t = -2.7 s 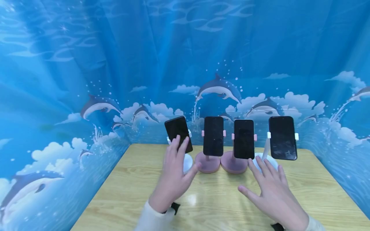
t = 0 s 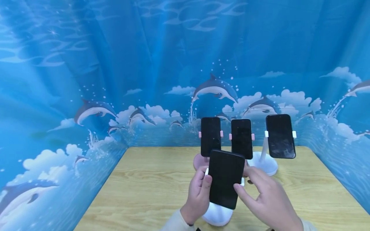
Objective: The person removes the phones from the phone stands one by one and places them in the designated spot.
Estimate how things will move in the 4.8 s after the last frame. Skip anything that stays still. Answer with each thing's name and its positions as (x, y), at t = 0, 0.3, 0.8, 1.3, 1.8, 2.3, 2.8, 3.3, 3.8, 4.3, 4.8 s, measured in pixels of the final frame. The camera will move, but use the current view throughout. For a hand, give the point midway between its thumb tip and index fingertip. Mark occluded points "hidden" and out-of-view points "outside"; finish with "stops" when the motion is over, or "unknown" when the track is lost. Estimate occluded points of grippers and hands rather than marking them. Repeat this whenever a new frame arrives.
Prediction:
black smartphone: (225, 179) (224, 181) (221, 180) (221, 180) (224, 181) (223, 181) (223, 182) (225, 186) (225, 187) (226, 187) (223, 188)
white phone stand: (218, 210) (221, 208) (221, 207) (221, 207) (218, 209) (217, 209) (217, 210) (217, 218) stops
left hand: (213, 171) (212, 173) (207, 173) (210, 174) (210, 180) (210, 177) (209, 180) (209, 182) (210, 185) (210, 192) (212, 194)
right hand: (235, 180) (233, 179) (231, 178) (231, 181) (232, 177) (234, 176) (235, 177) (238, 180) (237, 179) (239, 173) (220, 168)

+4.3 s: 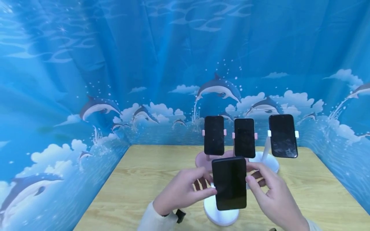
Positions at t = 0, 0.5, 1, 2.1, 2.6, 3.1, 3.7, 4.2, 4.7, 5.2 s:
right hand: (243, 170) (226, 163) (214, 168) (215, 169) (216, 170) (214, 167) (218, 170) (218, 171) stops

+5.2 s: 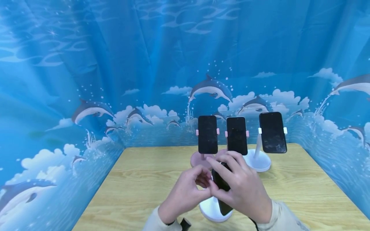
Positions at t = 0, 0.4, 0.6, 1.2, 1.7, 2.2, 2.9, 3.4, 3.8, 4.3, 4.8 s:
black smartphone: (223, 184) (222, 187) (221, 189) (245, 213) (281, 211) (283, 211) (281, 209) (278, 206) (273, 203) (273, 203) hidden
white phone stand: (214, 205) (214, 206) (214, 206) (216, 194) (215, 195) (215, 194) (216, 195) (216, 194) (216, 194) (215, 191) (216, 191)
right hand: (209, 169) (208, 170) (208, 171) (236, 193) (263, 181) (264, 182) (263, 190) unknown

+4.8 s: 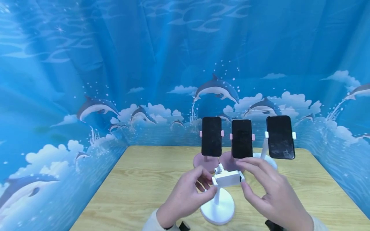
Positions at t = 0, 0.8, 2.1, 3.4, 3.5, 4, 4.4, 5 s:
white phone stand: (217, 196) (217, 196) (218, 197) (166, 151) (164, 151) (167, 151) stops
left hand: (214, 185) (217, 185) (220, 185) (156, 134) (155, 133) (153, 135) (165, 139) (196, 156)
right hand: (239, 174) (240, 172) (248, 167) (246, 167) stops

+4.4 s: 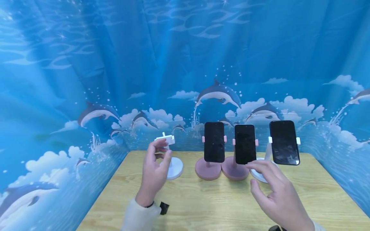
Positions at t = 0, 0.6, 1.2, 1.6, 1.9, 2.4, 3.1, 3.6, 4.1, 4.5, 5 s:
black smartphone: (214, 142) (214, 142) (214, 142) (214, 142) (214, 142) (214, 142) (214, 142) (216, 142) (216, 142) (216, 144) (203, 154)
pink phone stand: (208, 166) (208, 166) (208, 166) (208, 166) (208, 166) (208, 166) (208, 166) (212, 166) (213, 167) (214, 169) (206, 183)
left hand: (167, 145) (200, 163) (202, 165) (204, 167) (205, 167) (206, 167) (199, 142) (204, 137) (206, 137) (203, 139) (191, 146)

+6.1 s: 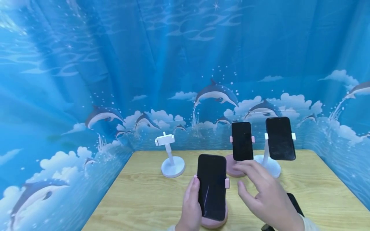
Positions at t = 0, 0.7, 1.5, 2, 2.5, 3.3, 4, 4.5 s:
black smartphone: (212, 187) (221, 190) (219, 189) (219, 189) (221, 189) stops
pink phone stand: (213, 223) (219, 224) (201, 204) (199, 203) (200, 204) (199, 205) (202, 204) (203, 205)
left hand: (198, 176) (207, 179) (207, 173) (209, 182) (209, 186) stops
right hand: (234, 175) (234, 171) (235, 182) (232, 187) (234, 186) (235, 188) (236, 185) (235, 189)

